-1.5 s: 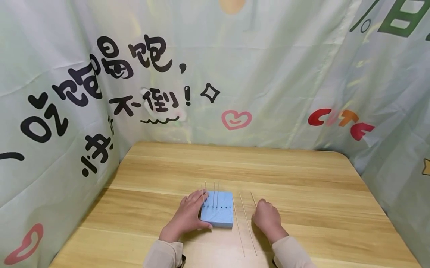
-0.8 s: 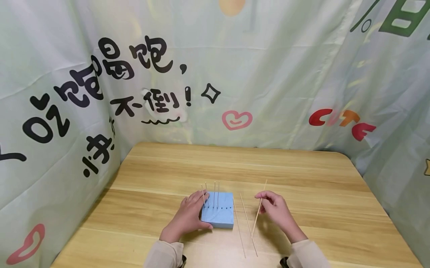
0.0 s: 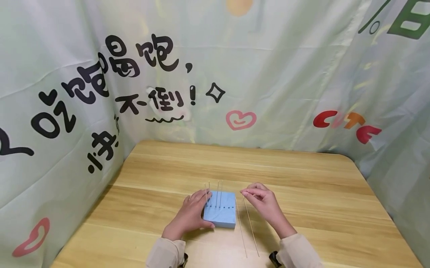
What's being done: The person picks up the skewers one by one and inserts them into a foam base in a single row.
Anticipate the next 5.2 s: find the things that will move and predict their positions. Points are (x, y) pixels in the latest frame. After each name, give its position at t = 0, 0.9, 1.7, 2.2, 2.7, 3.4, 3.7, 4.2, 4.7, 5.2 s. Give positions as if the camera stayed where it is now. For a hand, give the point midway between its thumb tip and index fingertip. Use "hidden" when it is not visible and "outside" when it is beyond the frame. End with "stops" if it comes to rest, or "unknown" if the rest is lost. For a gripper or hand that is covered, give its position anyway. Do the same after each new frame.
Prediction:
thin bamboo skewer: (243, 193) (225, 190) stops
right hand: (247, 194) (227, 194) (224, 201) (224, 203) (234, 201) (252, 212) (251, 218) (254, 219) (260, 221) (259, 214)

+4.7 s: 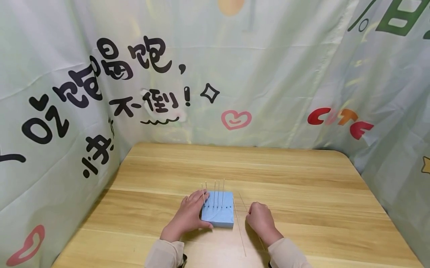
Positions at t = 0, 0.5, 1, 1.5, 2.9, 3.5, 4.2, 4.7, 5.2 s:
thin bamboo skewer: (252, 222) (255, 223) (254, 209) (245, 203) (231, 186) (228, 193) stops
right hand: (258, 219) (257, 213) (254, 199) (247, 198) (230, 193) (227, 203) (233, 200) (244, 208) (241, 218)

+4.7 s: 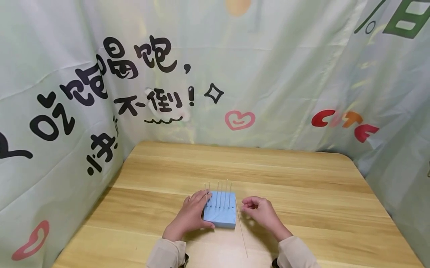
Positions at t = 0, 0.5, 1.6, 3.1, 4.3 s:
thin bamboo skewer: (241, 226) (241, 226) (248, 219) (248, 186) (236, 189)
right hand: (246, 209) (243, 219) (252, 217) (250, 191) (238, 196)

